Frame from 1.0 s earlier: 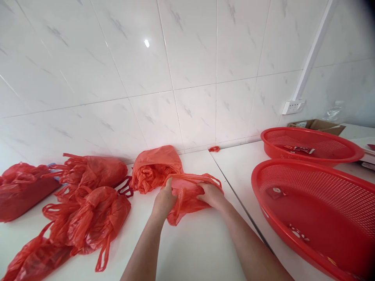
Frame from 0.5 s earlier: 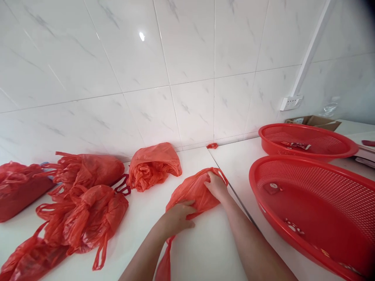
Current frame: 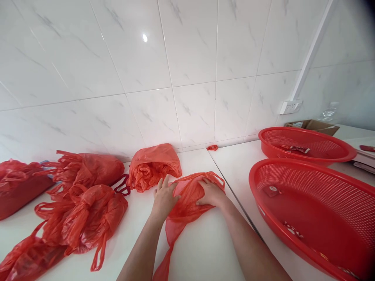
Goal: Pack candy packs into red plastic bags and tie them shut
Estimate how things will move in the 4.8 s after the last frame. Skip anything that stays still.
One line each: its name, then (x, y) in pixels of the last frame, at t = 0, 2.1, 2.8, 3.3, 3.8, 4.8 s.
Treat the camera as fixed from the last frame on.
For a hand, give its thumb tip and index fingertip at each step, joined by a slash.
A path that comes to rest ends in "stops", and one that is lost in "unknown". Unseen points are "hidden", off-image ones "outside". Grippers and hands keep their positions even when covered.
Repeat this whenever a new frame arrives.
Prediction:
red candy pack with round logo: (272, 191) (275, 184) (184, 192) stops
left hand: (179, 195)/(179, 183) (172, 191)/(173, 185) (173, 194)/(174, 182) (172, 194)/(173, 182) (173, 194)/(174, 182) (171, 195)/(169, 185)
right hand: (197, 206)/(198, 180) (274, 185)/(277, 187) (231, 177)/(229, 173) unknown

